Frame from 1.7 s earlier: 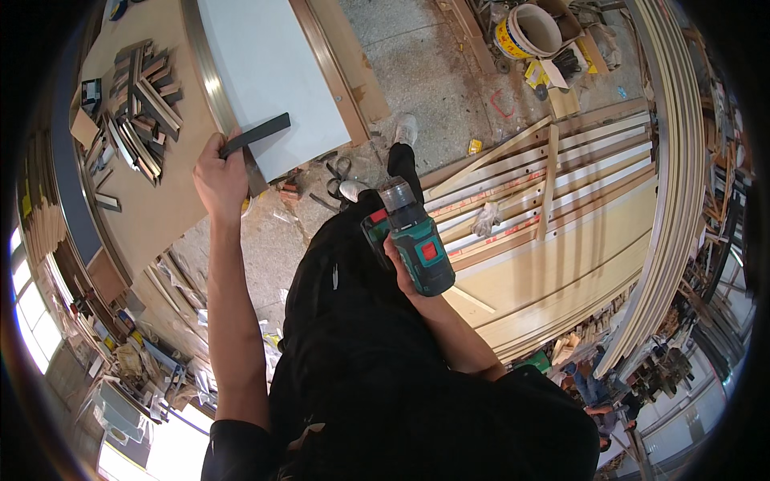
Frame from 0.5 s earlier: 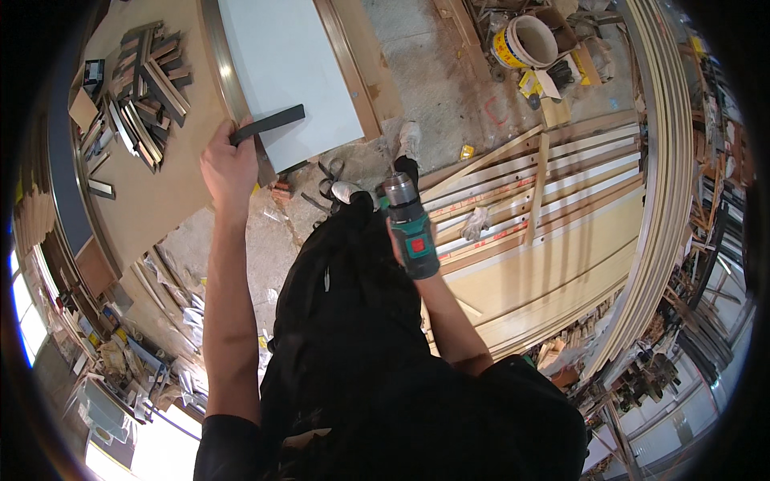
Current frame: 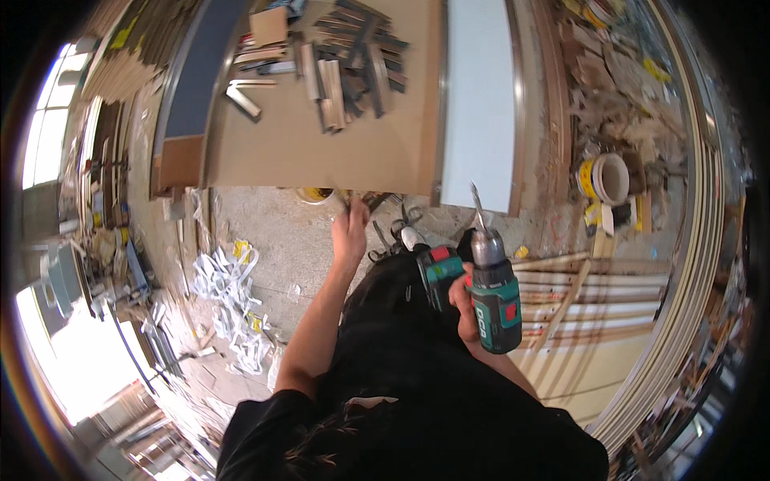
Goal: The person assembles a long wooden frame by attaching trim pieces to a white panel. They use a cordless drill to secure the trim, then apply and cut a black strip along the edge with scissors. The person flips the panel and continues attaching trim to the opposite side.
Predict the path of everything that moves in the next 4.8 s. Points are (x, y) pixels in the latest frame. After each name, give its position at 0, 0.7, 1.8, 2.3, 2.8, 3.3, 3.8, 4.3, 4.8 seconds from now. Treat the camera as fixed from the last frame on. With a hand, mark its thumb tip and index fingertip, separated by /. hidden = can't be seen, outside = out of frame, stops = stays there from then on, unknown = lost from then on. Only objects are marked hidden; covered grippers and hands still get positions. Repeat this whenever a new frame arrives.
green cordless drill: (484, 289) (230, 123) hidden hidden (266, 139) stops
long black flexible strip: (350, 202) (388, 262) (504, 285) (560, 221) (535, 215) (499, 224) (491, 228) stops
long white panel with bronze trim: (479, 96) (479, 96) (482, 139) (459, 108) stops
left hand: (357, 200)/(360, 218) (378, 271)/(399, 278) (502, 276)/(508, 271) (554, 233)/(552, 235) (515, 224)/(517, 241) (499, 244)/(484, 235) (487, 234)/(479, 234) (487, 236)/(479, 234) (491, 227)/(482, 229)
right hand: (456, 289)/(458, 269) (239, 138)/(240, 118) (482, 84)/(464, 65) (551, 221)/(554, 218) (541, 200)/(543, 195) (504, 206)/(501, 199) (502, 205)/(499, 205) stops

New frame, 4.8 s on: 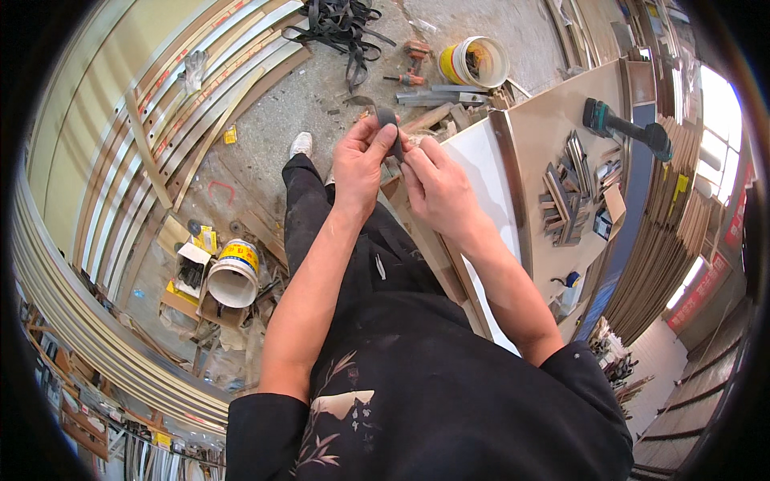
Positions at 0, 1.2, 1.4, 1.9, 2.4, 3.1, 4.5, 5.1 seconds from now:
long black flexible strip: (389, 124) (399, 144) (399, 143) (394, 148) (390, 146) (396, 167) (368, 186) (375, 188)
left hand: (391, 129)/(395, 119) (393, 148)/(397, 141) (393, 147)/(398, 139) (385, 147)/(391, 138) (384, 145)/(382, 140) (378, 118)/(376, 101) (320, 127)/(330, 130) (333, 136)/(341, 124)
right hand: (410, 169)/(414, 165) (406, 174)/(418, 179) (410, 179)/(421, 185) (408, 183)/(423, 192) (409, 193)/(421, 197) (416, 220)/(423, 226) (411, 228)/(390, 232) (420, 232)/(400, 235)

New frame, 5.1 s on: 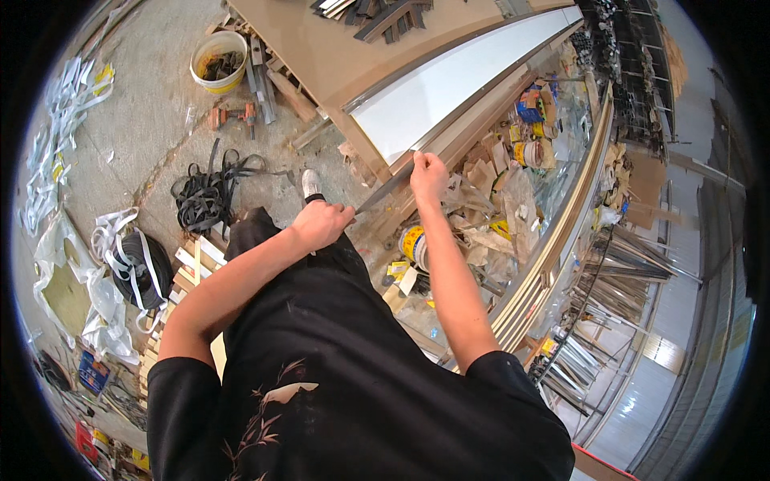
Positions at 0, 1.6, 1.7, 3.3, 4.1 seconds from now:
long black flexible strip: (385, 189) (399, 160) (399, 158) hidden (401, 132)
long white panel with bronze trim: (451, 79) (482, 59) (482, 59) (427, 50) (392, 54)
left hand: (352, 223)/(341, 217) (368, 187)/(354, 187) (368, 186)/(353, 187) (494, 63)/(482, 58) (483, 55)/(474, 53)
right hand: (417, 151)/(417, 164) (458, 105)/(458, 113) (458, 105)/(459, 112) (421, 134)/(412, 135) (416, 114)/(409, 113)

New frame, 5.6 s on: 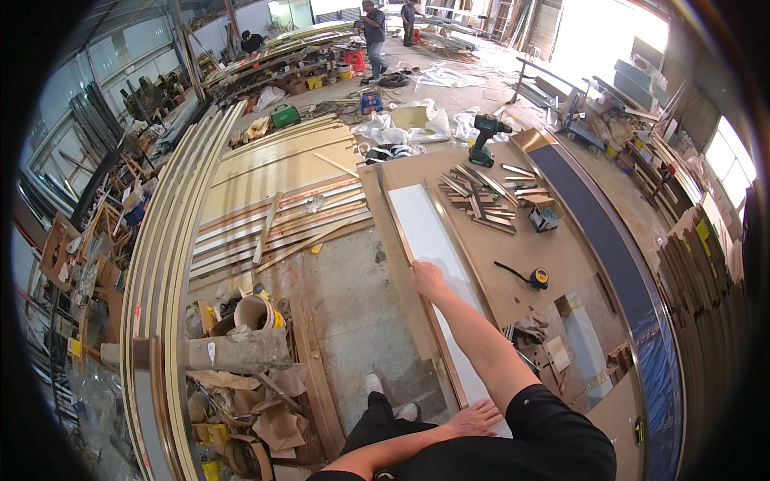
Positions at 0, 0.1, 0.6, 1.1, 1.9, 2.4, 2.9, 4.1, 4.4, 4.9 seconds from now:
long black flexible strip: (387, 198) (390, 199) (399, 221) (420, 286) (444, 349) (465, 423) (472, 431) outside stops
left hand: (494, 431)/(499, 411) (494, 434)/(499, 416) (493, 428)/(501, 412) (494, 421)/(503, 401) outside/(524, 476) outside/(517, 475) outside outside outside outside
right hand: (412, 271)/(414, 271) (414, 271)/(415, 269) (427, 315)/(430, 314) (449, 373)/(452, 372) (451, 372)/(453, 370) (469, 440)/(471, 438) (475, 445)/(476, 441) outside outside outside

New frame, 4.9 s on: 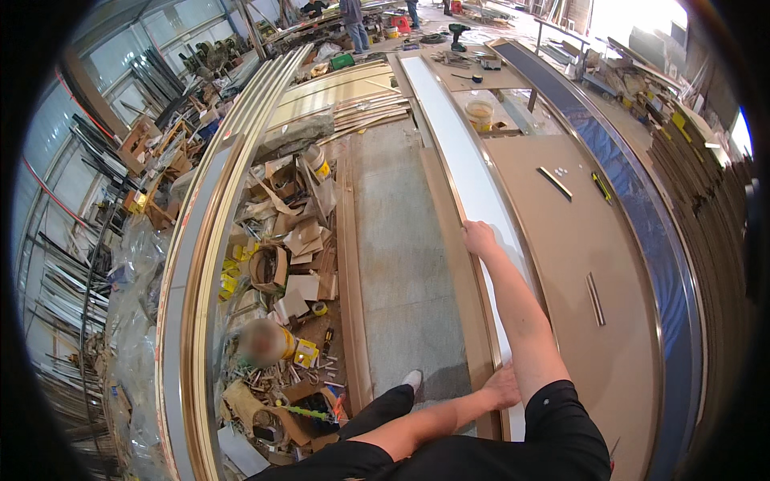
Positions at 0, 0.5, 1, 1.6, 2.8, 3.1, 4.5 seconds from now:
long black flexible strip: (460, 214) (470, 272) (483, 308) (482, 311) (503, 392) (493, 400) (498, 477)
left hand: (528, 389)/(540, 373) (522, 378)/(533, 363) (526, 377)/(537, 355) (529, 461)/(540, 452) outside outside outside
right hand: (466, 230)/(466, 229) (475, 290)/(477, 291) (486, 329)/(488, 328) (488, 330)/(487, 326) (504, 405)/(505, 400) (496, 417)/(496, 411) outside

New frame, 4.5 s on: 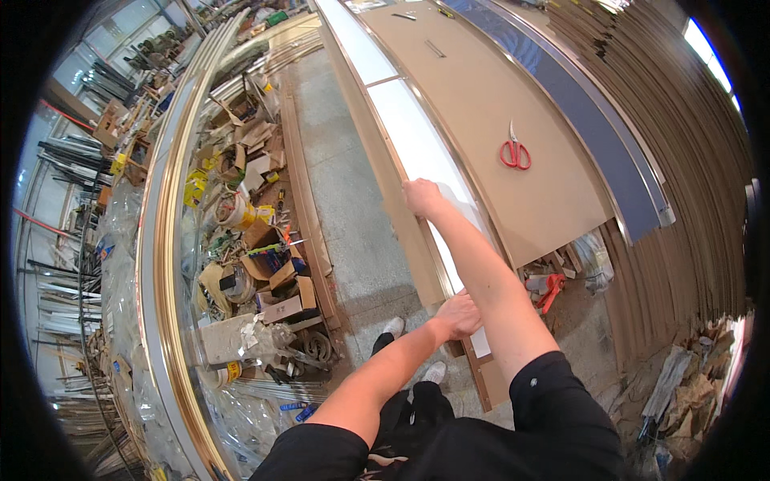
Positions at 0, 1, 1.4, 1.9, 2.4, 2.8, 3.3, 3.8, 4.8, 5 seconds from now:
long black flexible strip: (402, 178) (434, 240) (433, 248) (456, 306) (457, 304) (464, 320) (465, 328) (466, 338) (484, 413) (483, 412)
left hand: (482, 315)/(490, 308) (512, 362)/(520, 343) (507, 371)/(514, 354) (508, 365)/(515, 344) (479, 372)/(490, 371) (480, 365)/(486, 374) (471, 322)/(466, 309) (512, 291)/(486, 249) stops
right hand: (405, 194)/(409, 195) (440, 257)/(443, 254) (438, 263)/(442, 262) (459, 321)/(463, 318) (459, 316)/(464, 313) (465, 332)/(470, 328) (468, 340)/(470, 337) (469, 353)/(467, 346) (487, 428)/(492, 430) (485, 428)/(491, 431)

